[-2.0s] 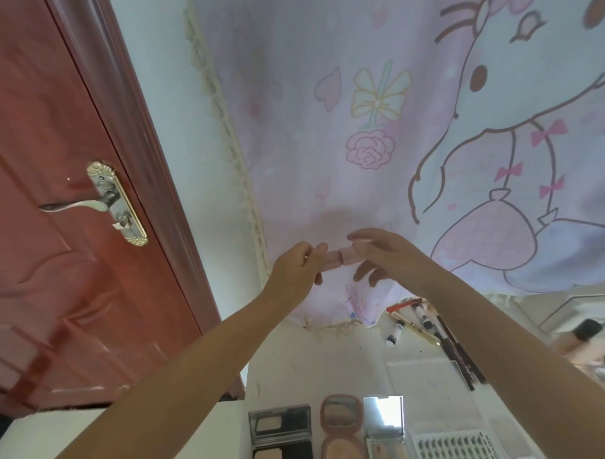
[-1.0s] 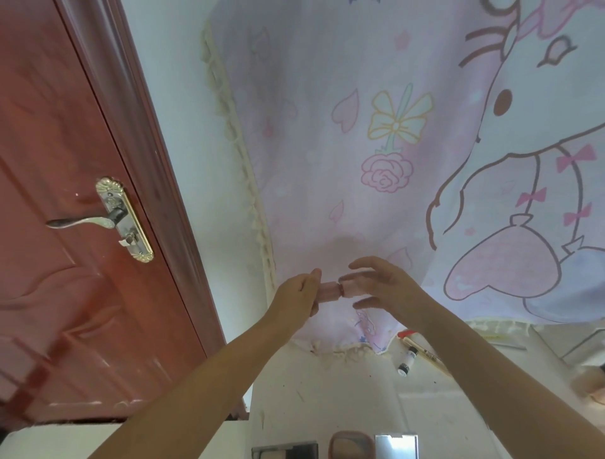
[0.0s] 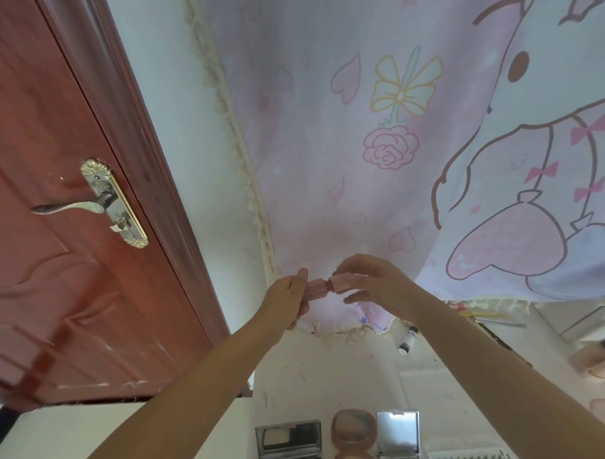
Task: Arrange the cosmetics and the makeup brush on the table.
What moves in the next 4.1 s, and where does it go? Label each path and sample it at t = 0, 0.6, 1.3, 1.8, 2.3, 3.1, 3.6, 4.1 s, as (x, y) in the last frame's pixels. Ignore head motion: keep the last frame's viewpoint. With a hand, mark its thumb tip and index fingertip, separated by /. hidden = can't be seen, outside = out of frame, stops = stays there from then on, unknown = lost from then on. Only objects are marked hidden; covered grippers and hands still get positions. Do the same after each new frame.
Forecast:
pink lip gloss tube: (326, 287) (315, 334) (305, 355) (311, 336) (306, 333) hidden hidden (309, 335)
small white bottle with black cap: (408, 341) (408, 341) (408, 341) (407, 341) (410, 348) (385, 275) (444, 238) (448, 222)
left hand: (303, 267)/(314, 288) (313, 331)/(310, 346) (307, 352)/(301, 375) (314, 339)/(309, 349) (306, 342)/(310, 334) (370, 254)/(377, 291) (427, 216)/(438, 252) (423, 201)/(428, 224)
right hand: (337, 277)/(334, 274) (320, 306)/(322, 325) (392, 363)/(386, 367) (401, 336)/(421, 338) (406, 339)/(412, 334) (386, 244)/(397, 279) (451, 208)/(465, 238) (471, 202)/(456, 228)

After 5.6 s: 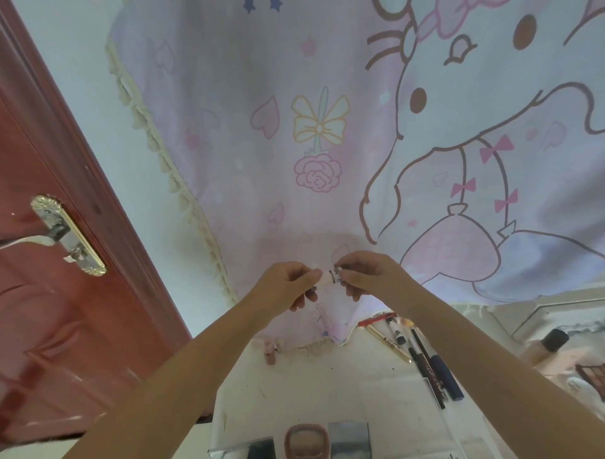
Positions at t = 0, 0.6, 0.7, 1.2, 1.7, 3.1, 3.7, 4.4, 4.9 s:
small white bottle with black cap: (327, 277) (275, 340) (270, 353) (266, 369) (273, 367) stops
gold cosmetic tube: (389, 344) (389, 344) (389, 344) (389, 344) (389, 344) (360, 301) (365, 257) (372, 234) (357, 230)
left hand: (319, 271)/(321, 284) (272, 356)/(275, 348) (269, 370)/(268, 362) (273, 377)/(272, 369) (262, 385)/(261, 375) (383, 295)/(384, 301) (369, 267)/(362, 276) (384, 233)/(384, 249) (363, 230)/(350, 245)
right hand: (337, 275)/(332, 273) (321, 341)/(312, 328) (318, 371)/(315, 344) (317, 425)/(316, 372) (317, 410)/(319, 369) (424, 292)/(422, 307) (400, 224)/(421, 251) (411, 207)/(403, 209) (388, 202)/(387, 223)

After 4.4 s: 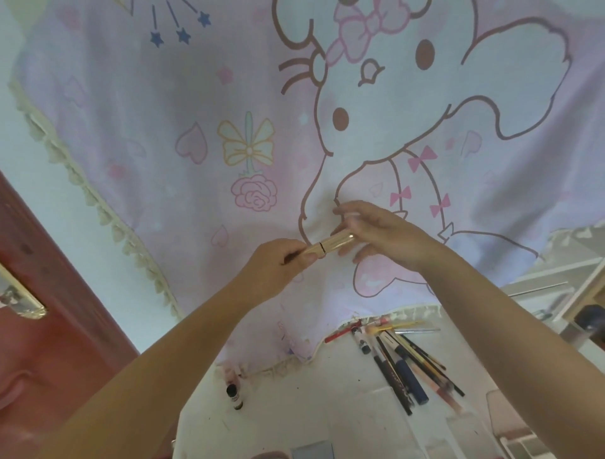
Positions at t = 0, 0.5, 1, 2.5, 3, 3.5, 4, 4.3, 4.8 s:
gold cosmetic tube: (322, 248) (307, 245) (297, 253) (292, 302) (278, 389) (271, 391) (269, 375) (268, 379) (265, 391)
small white bottle with black cap: (360, 341) (360, 341) (360, 341) (360, 341) (360, 341) (360, 341) (354, 338) (354, 341) (335, 309)
left hand: (316, 249)/(313, 266) (299, 248)/(283, 265) (290, 254)/(279, 269) (282, 304)/(276, 319) (280, 386)/(273, 398) (277, 394)/(263, 405) (285, 391)/(268, 385) (301, 359)/(293, 359) (319, 286)/(323, 317)
right hand: (337, 223)/(329, 226) (317, 220)/(318, 239) (308, 234)/(313, 254) (306, 298)/(290, 279) (329, 385)/(325, 364) (321, 405)/(321, 379) (359, 344)/(361, 328) (347, 338)/(347, 339) (340, 287)/(342, 313)

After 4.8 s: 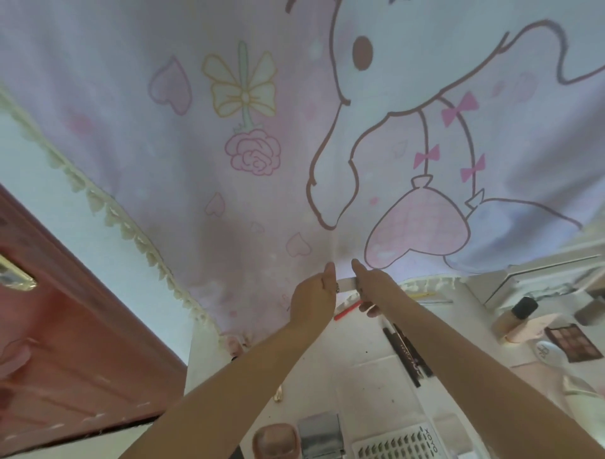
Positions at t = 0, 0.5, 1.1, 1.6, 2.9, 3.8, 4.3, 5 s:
small white bottle with black cap: (346, 284) (323, 266) (324, 265) (318, 258) (306, 273) (253, 345) (236, 388) (240, 386)
left hand: (330, 260)/(334, 295) (298, 238)/(315, 267) (316, 268)/(317, 274) (309, 263)/(314, 262) (296, 276)/(297, 276) (256, 366)/(255, 355) (241, 398)/(241, 381) (224, 396)/(222, 377)
right hand: (352, 260)/(354, 289) (340, 236)/(349, 267) (338, 257)/(332, 257) (328, 244)/(332, 260) (321, 261)/(318, 263) (299, 326)/(291, 317) (294, 398)/(297, 354) (314, 375)/(314, 352)

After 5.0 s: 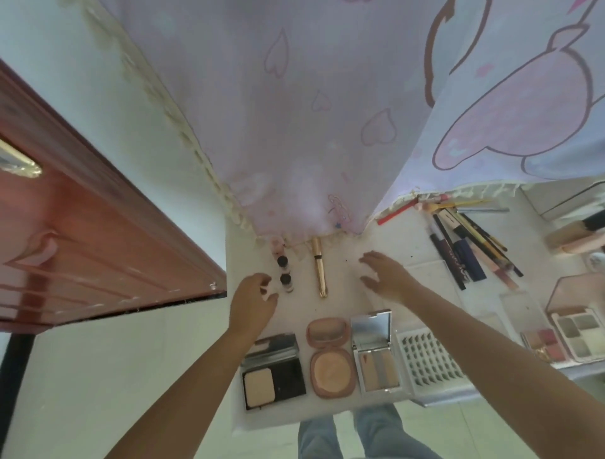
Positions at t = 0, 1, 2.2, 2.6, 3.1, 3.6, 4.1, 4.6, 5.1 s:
navy blue cosmetic tube: (469, 260) (468, 255) (354, 254) (300, 255) (294, 249) (296, 257) (303, 256) stops
brown lip gloss with silver cap: (454, 257) (454, 257) (454, 257) (454, 257) (454, 257) (454, 257) (454, 257) (449, 242) (485, 237)
left hand: (274, 291)/(268, 274) (375, 274)/(360, 249) (332, 255)/(339, 247) (286, 256)/(289, 246) (291, 241)/(289, 234) (290, 248)/(286, 242) (310, 248)/(305, 235) (417, 270)/(406, 259) (437, 268)/(423, 259)
right hand: (360, 276)/(358, 254) (475, 269)/(473, 244) (375, 263)/(362, 249) (307, 261)/(307, 257) (296, 254)/(298, 254) (302, 258)/(302, 257) (394, 257)/(388, 248) (452, 258)/(455, 250) (468, 245)/(472, 242)

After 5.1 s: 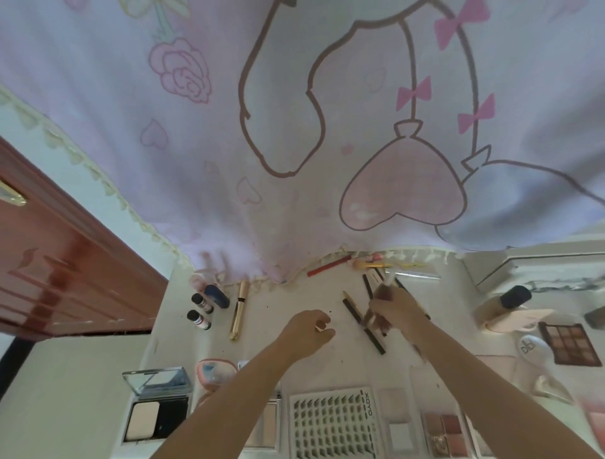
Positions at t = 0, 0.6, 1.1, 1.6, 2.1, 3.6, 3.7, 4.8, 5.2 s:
brown lip gloss with silver cap: (380, 301) (344, 284) (347, 283) (325, 272) (296, 266) (248, 296) (249, 297) (251, 311) (251, 311)
black makeup pencil: (364, 326) (364, 326) (364, 326) (364, 326) (364, 326) (364, 326) (364, 326) (361, 325) (356, 302)
left hand: (333, 326)/(329, 316) (313, 286)/(320, 283) (337, 276)/(326, 277) (319, 277)/(315, 291) (290, 262)/(287, 274) (247, 311)/(241, 312) (246, 317)/(242, 317) (337, 313)/(331, 287) (339, 306)/(331, 321)
right hand: (368, 307)/(369, 305) (378, 274)/(372, 279) (371, 256)/(367, 271) (349, 237)/(369, 262) (322, 237)/(332, 256) (313, 333)/(309, 309) (313, 333)/(309, 310) (381, 321)/(379, 320) (387, 293)/(378, 295)

